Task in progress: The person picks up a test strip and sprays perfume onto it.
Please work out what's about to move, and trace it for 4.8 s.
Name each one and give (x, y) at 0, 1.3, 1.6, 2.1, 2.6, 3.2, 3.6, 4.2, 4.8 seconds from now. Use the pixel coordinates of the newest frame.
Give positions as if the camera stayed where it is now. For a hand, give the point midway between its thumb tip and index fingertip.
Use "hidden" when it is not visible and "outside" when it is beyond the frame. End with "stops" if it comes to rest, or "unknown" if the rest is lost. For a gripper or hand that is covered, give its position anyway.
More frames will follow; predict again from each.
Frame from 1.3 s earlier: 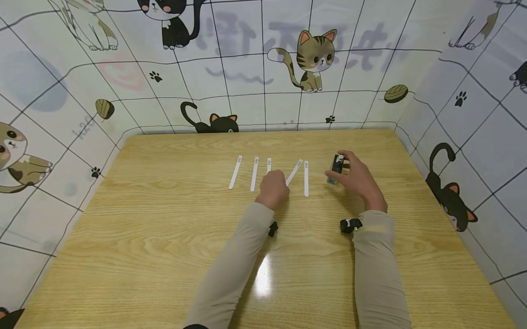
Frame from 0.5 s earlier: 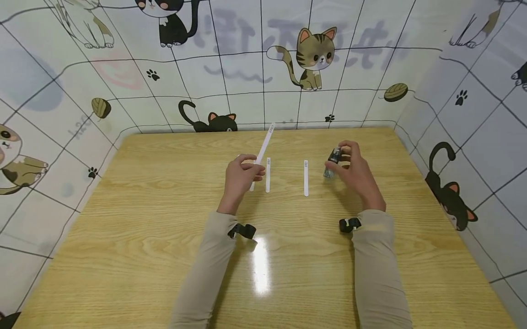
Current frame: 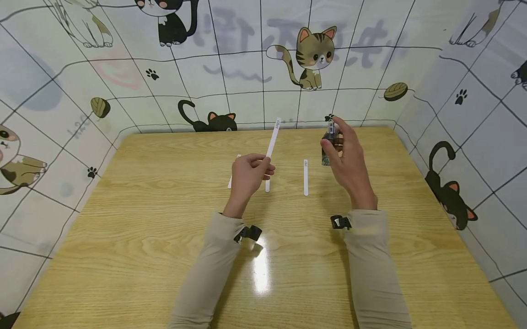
white paper test strip: (273, 141) (285, 147) (279, 157) (292, 171) (291, 174) (291, 175) (294, 171) stops
white paper test strip: (306, 177) (306, 177) (306, 177) (306, 177) (306, 177) (306, 177) (306, 177) (306, 177) (314, 168)
dark glass perfume bottle: (329, 146) (329, 148) (339, 154) (336, 163) stops
left hand: (273, 158) (284, 166) (287, 175) (294, 186) (294, 185) (293, 184) (309, 188) stops
right hand: (331, 129) (333, 131) (343, 141) (340, 152) stops

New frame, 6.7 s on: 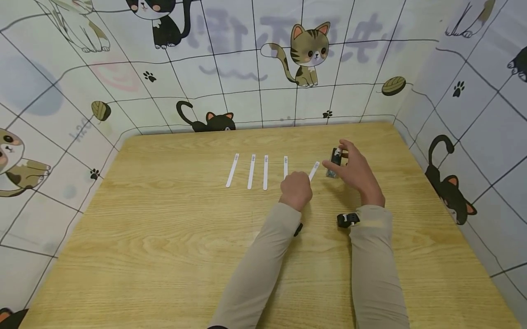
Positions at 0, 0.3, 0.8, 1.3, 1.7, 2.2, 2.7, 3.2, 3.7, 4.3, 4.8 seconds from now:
white paper test strip: (313, 173) (313, 172) (313, 174) (316, 177) (301, 166) (278, 147) (278, 138) (296, 142) (304, 143) (301, 143) (298, 143)
dark glass perfume bottle: (334, 162) (334, 162) (334, 162) (334, 162) (334, 162) (337, 153) (336, 143) (331, 142) stops
left hand: (308, 190) (307, 190) (306, 191) (308, 190) (300, 184) (282, 167) (287, 157) (303, 163) (310, 166) (308, 165) (306, 164)

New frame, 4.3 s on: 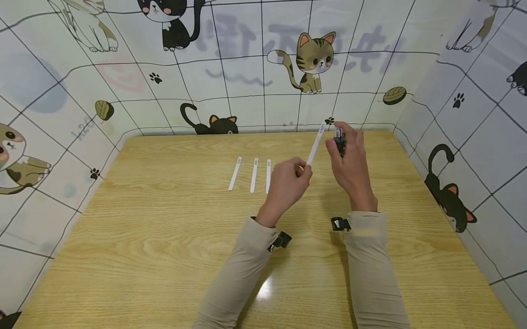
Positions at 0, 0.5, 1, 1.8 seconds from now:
white paper test strip: (315, 146) (312, 146) (312, 146) (306, 170)
dark glass perfume bottle: (339, 145) (339, 145) (338, 145) (346, 166)
left hand: (314, 169) (312, 168) (312, 169) (310, 183)
right hand: (335, 130) (335, 130) (334, 132) (347, 154)

